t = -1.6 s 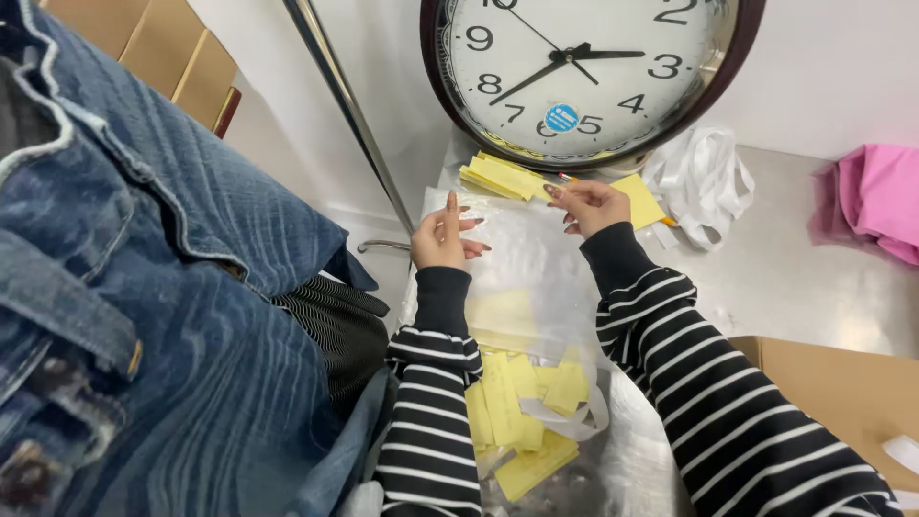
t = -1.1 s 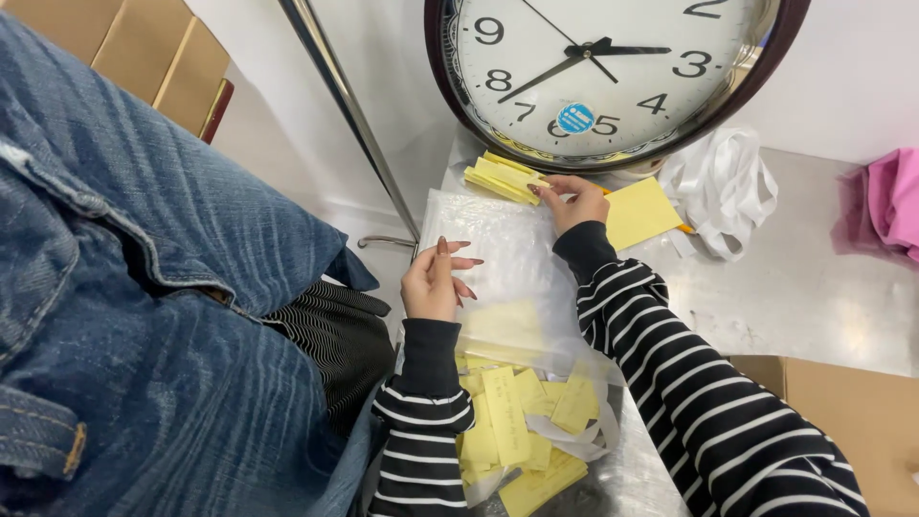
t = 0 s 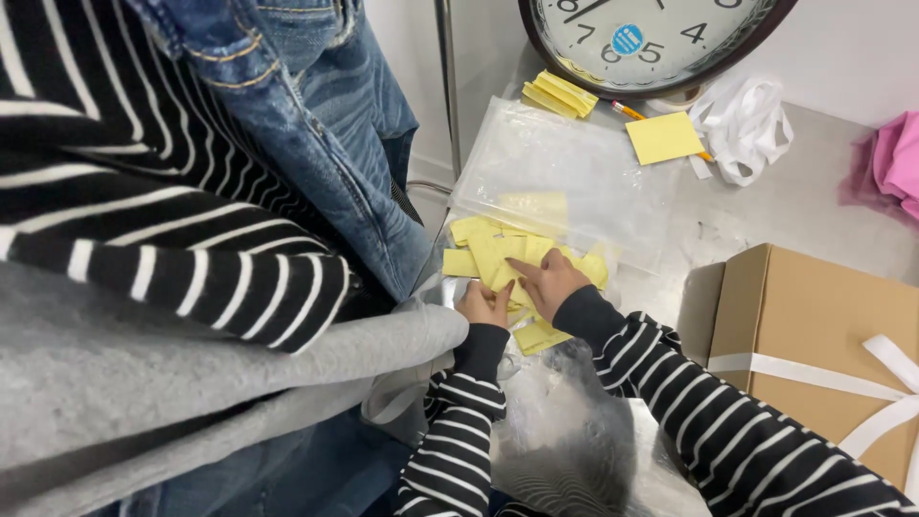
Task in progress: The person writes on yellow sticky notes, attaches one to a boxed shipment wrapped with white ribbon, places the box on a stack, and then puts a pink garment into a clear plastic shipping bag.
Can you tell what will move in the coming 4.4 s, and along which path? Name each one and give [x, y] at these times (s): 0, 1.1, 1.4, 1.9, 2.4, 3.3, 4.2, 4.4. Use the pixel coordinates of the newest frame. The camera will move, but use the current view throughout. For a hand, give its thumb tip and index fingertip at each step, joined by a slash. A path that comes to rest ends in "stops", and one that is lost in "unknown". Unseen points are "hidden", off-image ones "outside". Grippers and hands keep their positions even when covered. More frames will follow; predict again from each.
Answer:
folded yellow sticky note: [520, 281] [596, 244] [617, 260] [635, 242] [645, 258] [666, 264] [657, 256] [655, 251]
left hand: [509, 287]/[490, 296] [536, 233]/[550, 235] [599, 236]/[600, 224] [595, 248]/[600, 237] [606, 257]/[603, 218] [641, 271]/[644, 241] [627, 248]/[596, 257] [623, 239]/[584, 240]
right hand: [527, 284]/[509, 259] [610, 280]/[605, 245] [640, 265]/[630, 244] [681, 240]/[649, 252] [688, 275]/[669, 259] [698, 269]/[684, 257] [688, 256]/[704, 260] [685, 249]/[704, 257]

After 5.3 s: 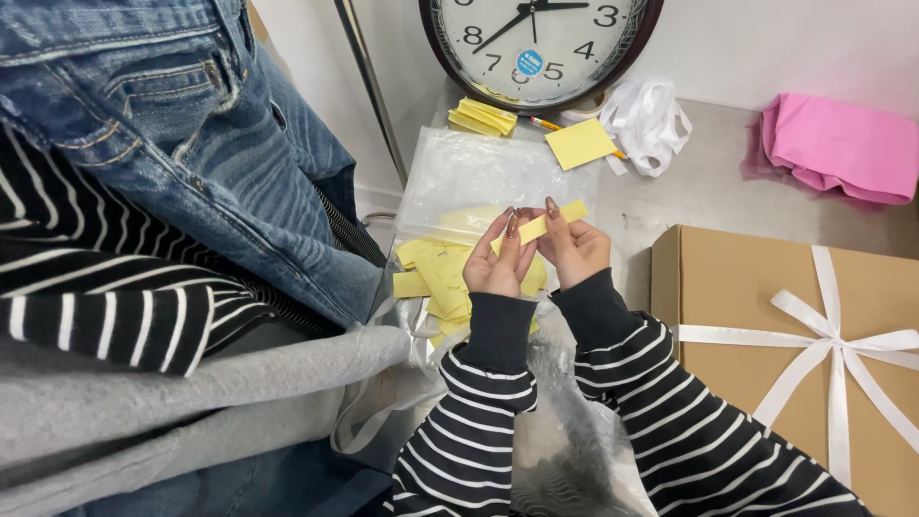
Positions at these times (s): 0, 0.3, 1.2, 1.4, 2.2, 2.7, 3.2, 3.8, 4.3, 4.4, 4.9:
folded yellow sticky note: [537, 227] [522, 220] [495, 94] [493, 105] [478, 99] hidden hidden hidden hidden hidden hidden
folded yellow sticky note: hidden hidden hidden hidden hidden [431, 278] [431, 278] [455, 272] [457, 260] [465, 260] [509, 241]
left hand: [515, 232]/[504, 216] [490, 225]/[496, 213] [443, 145]/[463, 151] [446, 149]/[463, 153] [398, 268]/[407, 266] [425, 298]/[411, 296] [445, 284]/[424, 297] [453, 276]/[452, 284] [451, 269]/[459, 264] [455, 266]/[467, 261] [481, 255]/[482, 237]
right hand: [550, 206]/[541, 223] [536, 201]/[532, 216] [529, 112]/[529, 99] [523, 119]/[521, 111] [488, 229]/[484, 222] [496, 287]/[493, 254] [485, 296]/[484, 279] [475, 266]/[478, 276] [500, 262]/[499, 250] [507, 238]/[495, 248] [521, 257]/[524, 243]

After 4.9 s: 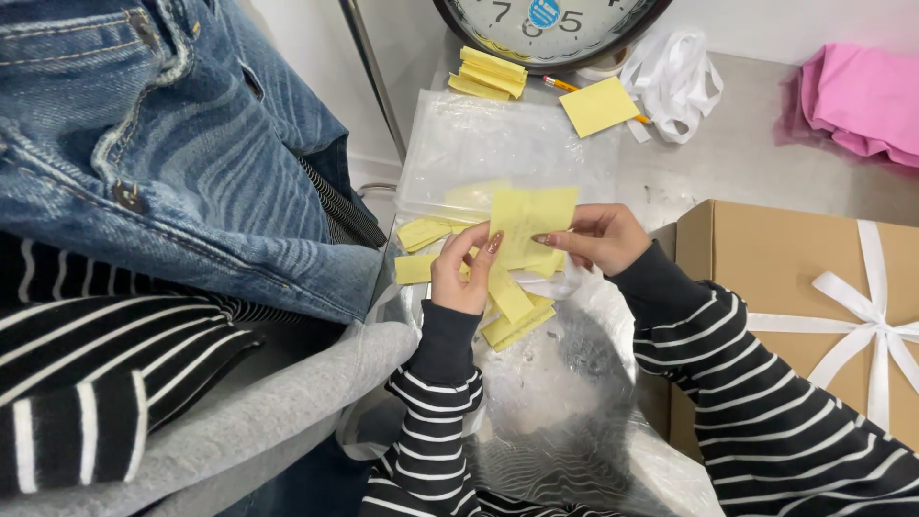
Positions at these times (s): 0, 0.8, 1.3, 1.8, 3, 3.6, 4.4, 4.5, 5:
folded yellow sticky note: [530, 225] [559, 229] [544, 219] [540, 221] [559, 228] [584, 240] [567, 227] [562, 222] [567, 212]
left hand: [498, 241]/[499, 221] [533, 253]/[535, 216] [525, 234]/[551, 237] [519, 235]/[535, 242] [541, 241]/[532, 214] [577, 268]/[560, 256] [573, 254]/[578, 255] [569, 250]/[576, 249] [560, 250]/[577, 262]
right hand: [542, 242]/[544, 225] [595, 224]/[574, 215] [563, 238]/[545, 206] [567, 249]/[571, 200] [584, 233]/[575, 215] [589, 224]/[573, 210] [561, 227]/[573, 171] [563, 221]/[582, 170] [550, 228]/[555, 228]

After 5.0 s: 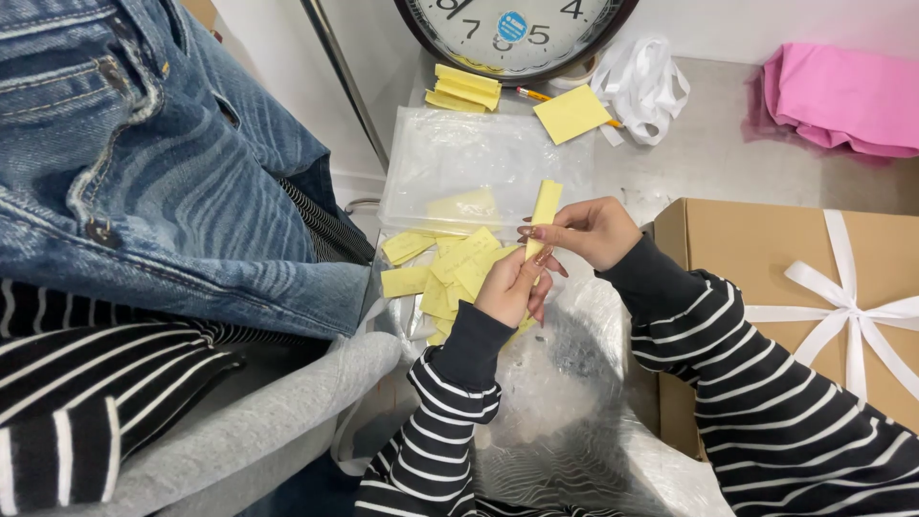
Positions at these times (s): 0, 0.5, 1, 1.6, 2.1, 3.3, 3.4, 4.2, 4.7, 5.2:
folded yellow sticky note: [543, 218] [544, 219] [519, 226] [486, 148] [473, 73] stops
yellow sticky note pad: [572, 113] [572, 113] [572, 113] [572, 113] [572, 113] [570, 108] [571, 108] [489, 162] [494, 184] [567, 259]
orange pencil: [538, 96] [538, 96] [538, 96] [538, 96] [538, 96] [538, 96] [538, 96] [571, 112] [613, 117] [623, 310]
left hand: [541, 255]/[558, 266] [537, 251]/[551, 269] [504, 242]/[524, 261] [444, 138]/[461, 154] [441, 125]/[454, 138] [488, 151]/[492, 136] [494, 158]/[499, 144] [468, 166]/[450, 149] [469, 185]/[456, 163] [551, 240]/[540, 213]
right hand: [529, 235]/[535, 234] [517, 239]/[518, 230] [515, 203]/[522, 206] [510, 155]/[515, 153] [505, 81]/[509, 78] [569, 122]/[608, 102] [575, 115]/[609, 99] [599, 128]/[593, 113] [619, 129]/[626, 121] [572, 298]/[589, 214]

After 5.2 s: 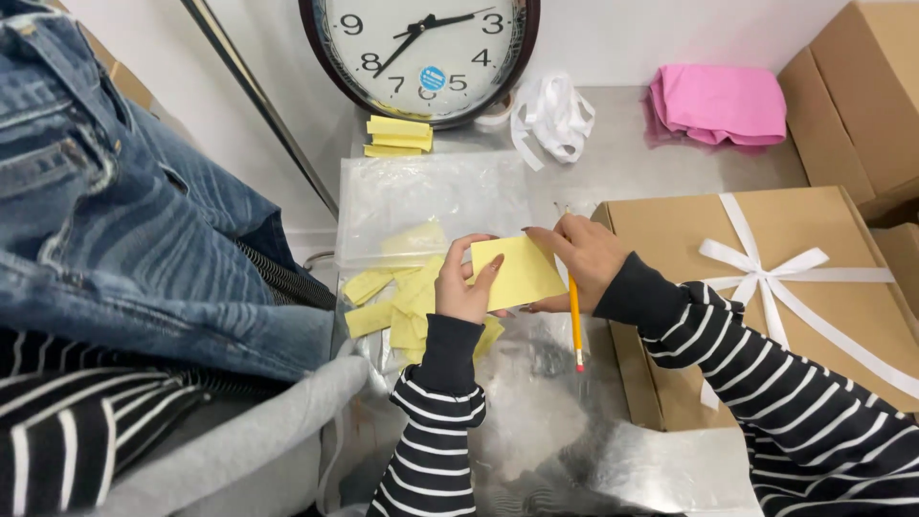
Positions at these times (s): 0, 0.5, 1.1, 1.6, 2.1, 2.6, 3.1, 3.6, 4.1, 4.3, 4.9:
yellow sticky note pad: [517, 271] [540, 357] [536, 402] stops
orange pencil: [574, 309] [626, 388] [705, 464] [636, 479] [596, 404] [587, 400] [583, 399] [586, 400] stops
left hand: [499, 257]/[485, 235] [493, 336]/[501, 316] [508, 416]/[503, 408] [530, 446]/[496, 408] [532, 429]/[487, 396] stops
right hand: [528, 308]/[529, 229] [569, 416]/[556, 327] [693, 417]/[623, 413] [604, 426]/[581, 424] [542, 369]/[552, 388] [522, 370]/[539, 394] stops

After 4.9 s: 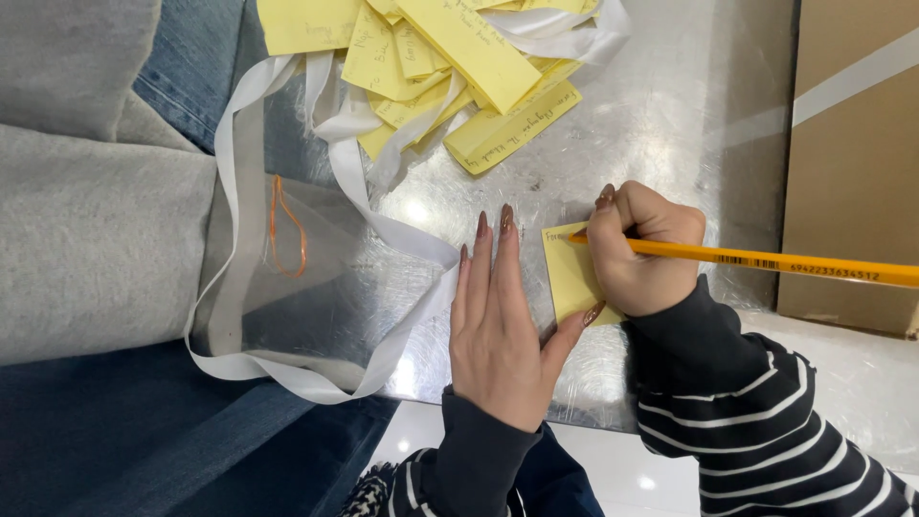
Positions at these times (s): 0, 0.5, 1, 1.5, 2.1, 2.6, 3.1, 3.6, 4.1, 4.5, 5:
orange pencil: [758, 260] [763, 256] [763, 255] [768, 254] [769, 251] [775, 254] [777, 254] [781, 254] [784, 250] [780, 253] [795, 247]
right hand: [605, 194]/[631, 249] [610, 191]/[635, 248] [617, 189]/[644, 244] [624, 192]/[655, 247] [625, 194]/[654, 249] [628, 190]/[659, 246] [634, 190]/[668, 244] [641, 193]/[662, 246] [643, 187]/[667, 244] [647, 183]/[672, 240] [665, 181]/[694, 240]

